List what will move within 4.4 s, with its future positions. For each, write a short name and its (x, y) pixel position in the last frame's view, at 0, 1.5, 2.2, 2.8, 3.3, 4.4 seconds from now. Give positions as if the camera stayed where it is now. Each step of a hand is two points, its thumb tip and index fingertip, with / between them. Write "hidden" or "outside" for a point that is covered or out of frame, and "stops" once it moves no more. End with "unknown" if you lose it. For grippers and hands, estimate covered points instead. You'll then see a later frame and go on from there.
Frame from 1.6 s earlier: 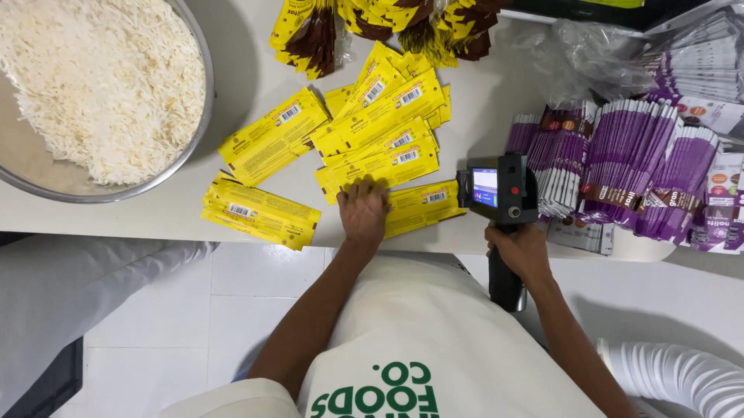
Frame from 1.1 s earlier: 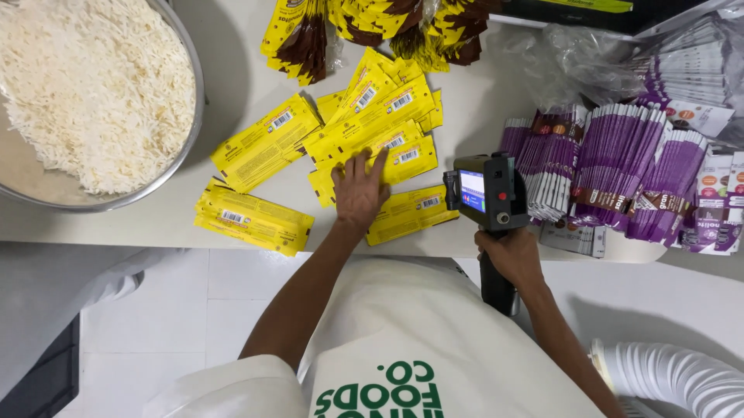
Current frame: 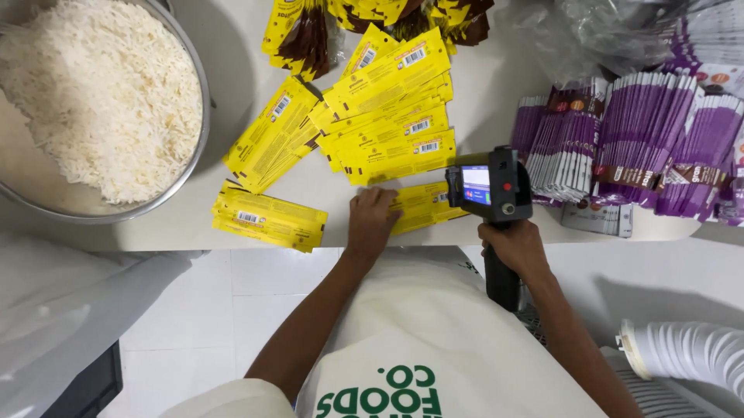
black handheld inkjet printer: (495, 197) (494, 193) (485, 196) (464, 195) (484, 193) (504, 192)
left hand: (404, 211)/(399, 193) (395, 198)/(390, 196) (398, 200)/(392, 199) (402, 204)/(398, 190) (387, 188)/(381, 173) (397, 205)/(393, 200)
right hand: (475, 229)/(487, 241) (473, 223)/(482, 236) (465, 226)/(478, 238) (449, 226)/(464, 230) (465, 228)/(476, 238) (484, 222)/(494, 237)

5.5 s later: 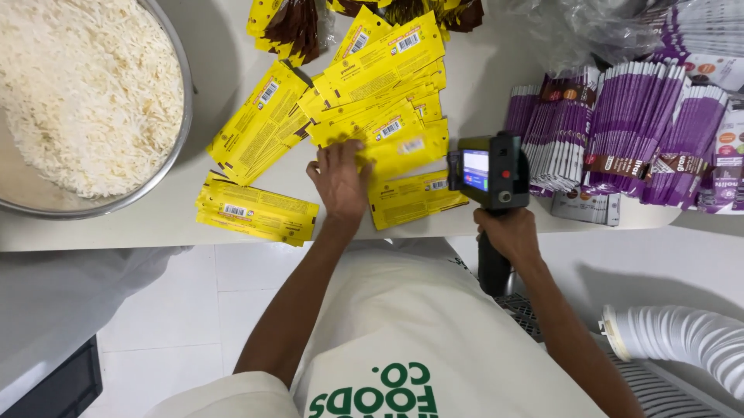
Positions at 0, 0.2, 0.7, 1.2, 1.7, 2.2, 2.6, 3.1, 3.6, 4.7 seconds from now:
black handheld inkjet printer: (494, 186) (457, 190) (502, 182) (492, 188) (458, 189) (494, 187) (457, 190) (456, 190) (500, 182) (454, 188)
left hand: (374, 171)/(367, 160) (396, 197)/(391, 183) (393, 199)/(389, 189) (370, 168)/(364, 164) (394, 202)/(389, 194) (375, 172)/(369, 169) (394, 200)/(388, 191) (398, 193)/(394, 176) (390, 178)/(386, 183) (396, 193)/(393, 180)
right hand: (470, 214)/(480, 230) (446, 218)/(459, 231) (480, 213)/(490, 226) (472, 219)/(481, 235) (444, 221)/(460, 227) (473, 218)/(482, 233) (445, 222)/(461, 229) (445, 220)/(459, 229) (477, 211)/(485, 225) (443, 217)/(458, 227)

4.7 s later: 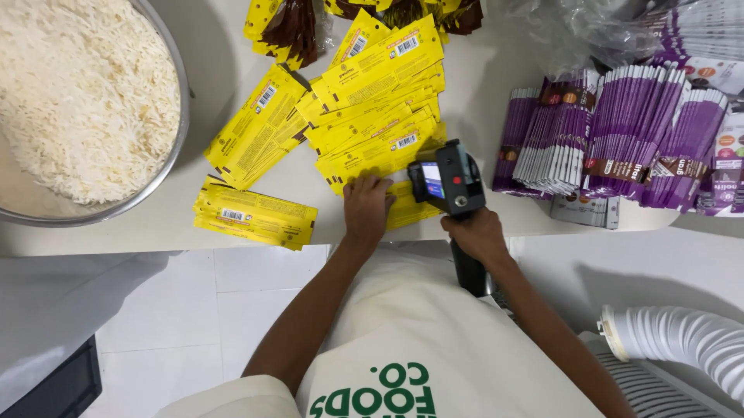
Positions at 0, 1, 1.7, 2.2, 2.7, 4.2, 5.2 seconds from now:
black handheld inkjet printer: (452, 192) (461, 188) (455, 192) (466, 189) (502, 183) (459, 193) (469, 189)
left hand: (395, 196)/(391, 182) (392, 199)/(388, 193) (396, 201)/(392, 194) (397, 186)/(389, 170) (383, 173)/(382, 170) (395, 197)/(388, 183) (397, 200)/(389, 187)
right hand: (442, 221)/(456, 231) (449, 220)/(462, 230) (446, 222)/(459, 230) (453, 222)/(462, 231) (480, 215)/(489, 230) (448, 223)/(461, 237) (455, 221)/(464, 234)

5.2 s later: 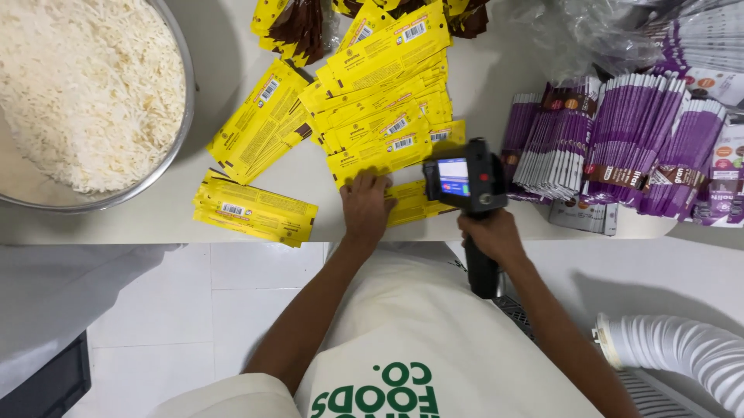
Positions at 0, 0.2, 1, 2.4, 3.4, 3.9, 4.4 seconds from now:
black handheld inkjet printer: (468, 189) (445, 192) (445, 192) (511, 188) (486, 189) (445, 194) (508, 175)
small stack of yellow pouches: (410, 202) (403, 205) (402, 204) (425, 194) (418, 202) (403, 204) (411, 158)
left hand: (396, 198)/(389, 186) (395, 199)/(389, 188) (391, 198)/(386, 190) (420, 189)/(421, 184) (393, 196)/(390, 194) (393, 198)/(388, 187) (378, 176)/(376, 170)
right hand: (454, 221)/(463, 234) (435, 221)/(450, 232) (437, 222)/(453, 232) (488, 223)/(488, 219) (465, 221)/(476, 233) (435, 223)/(448, 238) (487, 208)/(484, 198)

